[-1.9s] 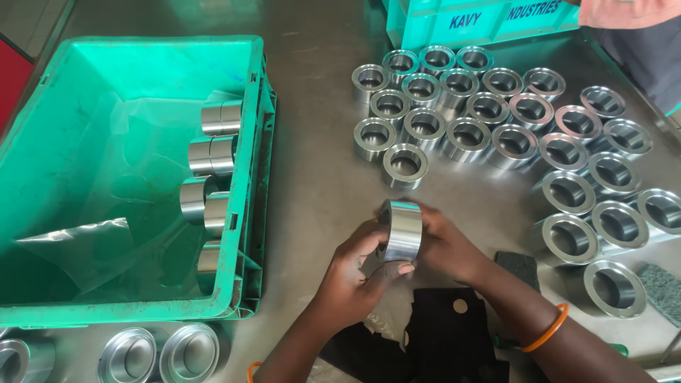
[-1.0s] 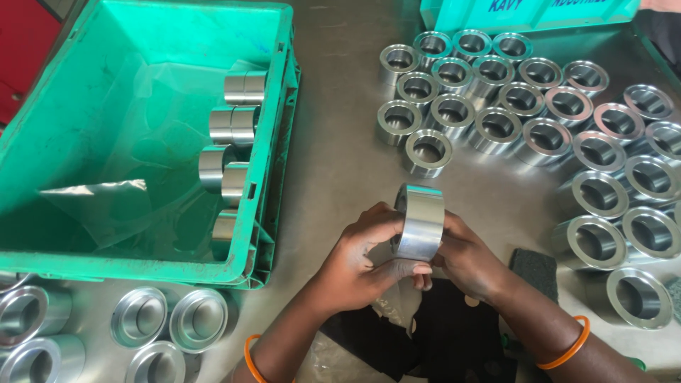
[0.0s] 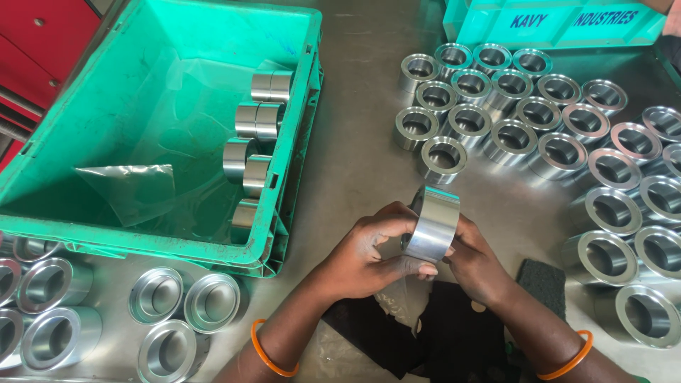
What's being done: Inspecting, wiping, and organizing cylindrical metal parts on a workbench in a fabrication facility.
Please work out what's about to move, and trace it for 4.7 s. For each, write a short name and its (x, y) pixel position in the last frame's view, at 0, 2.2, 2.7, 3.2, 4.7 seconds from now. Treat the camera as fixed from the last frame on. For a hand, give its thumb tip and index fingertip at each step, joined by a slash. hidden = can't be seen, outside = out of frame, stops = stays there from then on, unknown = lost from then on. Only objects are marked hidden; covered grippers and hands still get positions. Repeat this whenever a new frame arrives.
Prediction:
shiny steel ring: (432, 223) (67, 142) hidden hidden hidden
shiny steel ring: (443, 159) (443, 159) (443, 159) (429, 172) (409, 221)
left hand: (431, 275)/(435, 240) (86, 152)/(85, 141) (53, 127)/(56, 114) unknown

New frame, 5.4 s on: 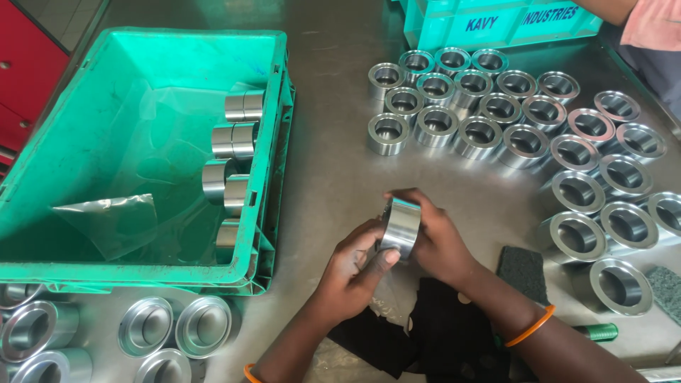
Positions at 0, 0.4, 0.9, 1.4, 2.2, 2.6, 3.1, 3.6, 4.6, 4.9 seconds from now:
shiny steel ring: (400, 228) (394, 229) (374, 246) (398, 236) (405, 233) (400, 232) (385, 228) (363, 226) (421, 296) (424, 290)
dark green scouring pad: (522, 272) (522, 272) (522, 272) (522, 272) (522, 272) (522, 272) (522, 272) (522, 272) (498, 263) (493, 248)
left hand: (400, 257)/(407, 239) (403, 256)/(408, 237) (374, 236)/(379, 256) (410, 271)/(406, 239) (408, 270)/(409, 245) (407, 267)/(407, 243) (401, 260)/(392, 229) (383, 242)/(381, 233) (441, 325)/(437, 295) (443, 312)/(434, 280)
right hand: (395, 229)/(380, 202) (391, 234)/(378, 209) (392, 243)/(377, 211) (385, 244)/(380, 216) (396, 236)/(382, 207) (393, 236)/(381, 204) (389, 240)/(378, 248) (409, 320)/(418, 312) (496, 285)/(471, 242) (472, 220)/(449, 207)

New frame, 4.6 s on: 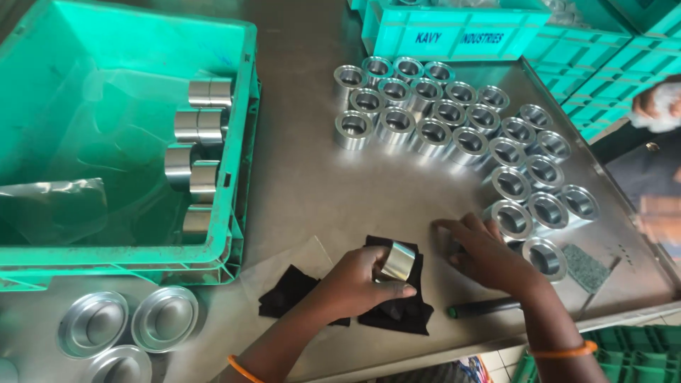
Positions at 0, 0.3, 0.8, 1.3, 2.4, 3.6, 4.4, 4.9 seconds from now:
shiny steel ring: (397, 263) (399, 258) (398, 256) (406, 252) (392, 265) (387, 274) (375, 217) (381, 223)
dark green scouring pad: (451, 243) (448, 228) (385, 231) hidden hidden hidden (424, 232) (424, 232)
left hand: (410, 292)/(404, 269) (411, 282)/(401, 256) (408, 273)/(400, 254) (412, 275)/(406, 252) (404, 282)/(399, 259) (397, 280)/(394, 266) (388, 248)/(383, 225) (393, 250)/(387, 233)
right hand: (451, 261)/(430, 225) (431, 202)/(412, 192) (364, 222)/(341, 215) (389, 212)/(364, 207) (351, 250)/(333, 230) (358, 236)/(342, 231) (379, 222)/(359, 209) (380, 222)/(364, 196)

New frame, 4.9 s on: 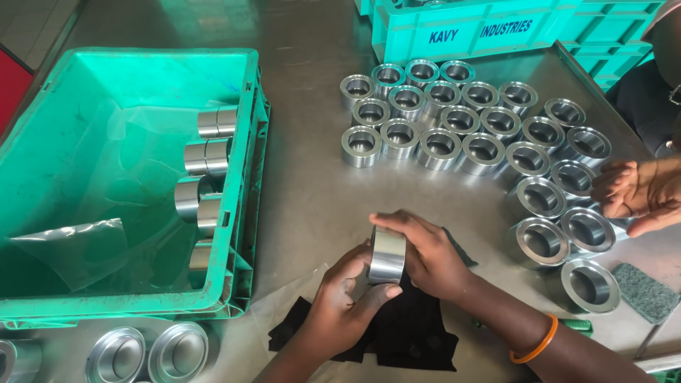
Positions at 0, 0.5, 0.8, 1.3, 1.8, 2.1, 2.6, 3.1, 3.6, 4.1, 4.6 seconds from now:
shiny steel ring: (387, 255) (389, 253) (360, 235) (346, 253) (302, 229) (298, 223) (282, 224) (280, 222) stops
shiny steel ring: (361, 146) (361, 146) (361, 146) (361, 146) (361, 146) (361, 146) (361, 146) (329, 206) (375, 246) (395, 233) (368, 255)
shiny steel ring: (399, 139) (399, 139) (399, 139) (399, 139) (399, 139) (399, 139) (353, 161) (314, 178) (352, 200) stops
left hand: (398, 289)/(391, 269) (399, 289)/(391, 266) (327, 231)/(352, 230) (295, 228)/(354, 221) (330, 232)/(311, 209) (315, 242)/(312, 209) (307, 252)/(314, 205) (303, 255)/(308, 224) (304, 261)/(304, 224) (306, 250)/(302, 214) (341, 233)/(342, 225)
right hand: (390, 251)/(370, 225) (388, 254)/(369, 226) (379, 243)/(366, 221) (372, 273)/(356, 248) (386, 234)/(387, 221) (400, 215)/(396, 195) (331, 143)/(335, 127) (343, 201)/(314, 183) (391, 240)/(357, 217) (399, 231)/(371, 216) (373, 257)/(351, 235)

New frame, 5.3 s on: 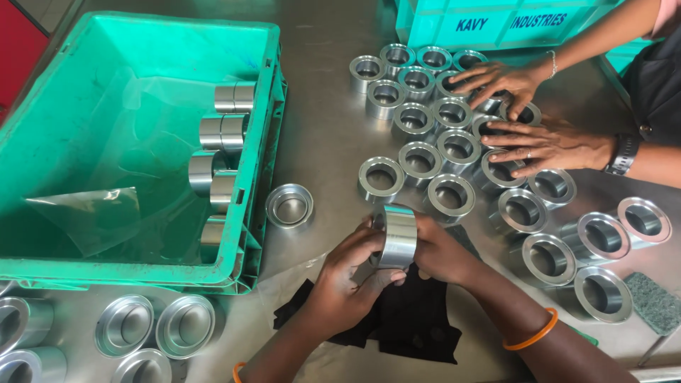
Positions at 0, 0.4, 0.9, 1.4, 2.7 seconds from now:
shiny steel ring: (396, 236) (390, 232) (414, 269) (415, 289) (425, 295)
dark green scouring pad: (462, 240) (462, 240) (457, 246) (436, 246) hidden
left hand: (402, 273)/(396, 244) (404, 267)/(396, 234) (417, 299)/(422, 279) (428, 338)/(425, 295) (429, 323)/(426, 282)
right hand: (393, 239)/(374, 218) (389, 240)/(382, 251) (442, 227)/(428, 222) (448, 258)/(403, 234) (362, 263)/(346, 258)

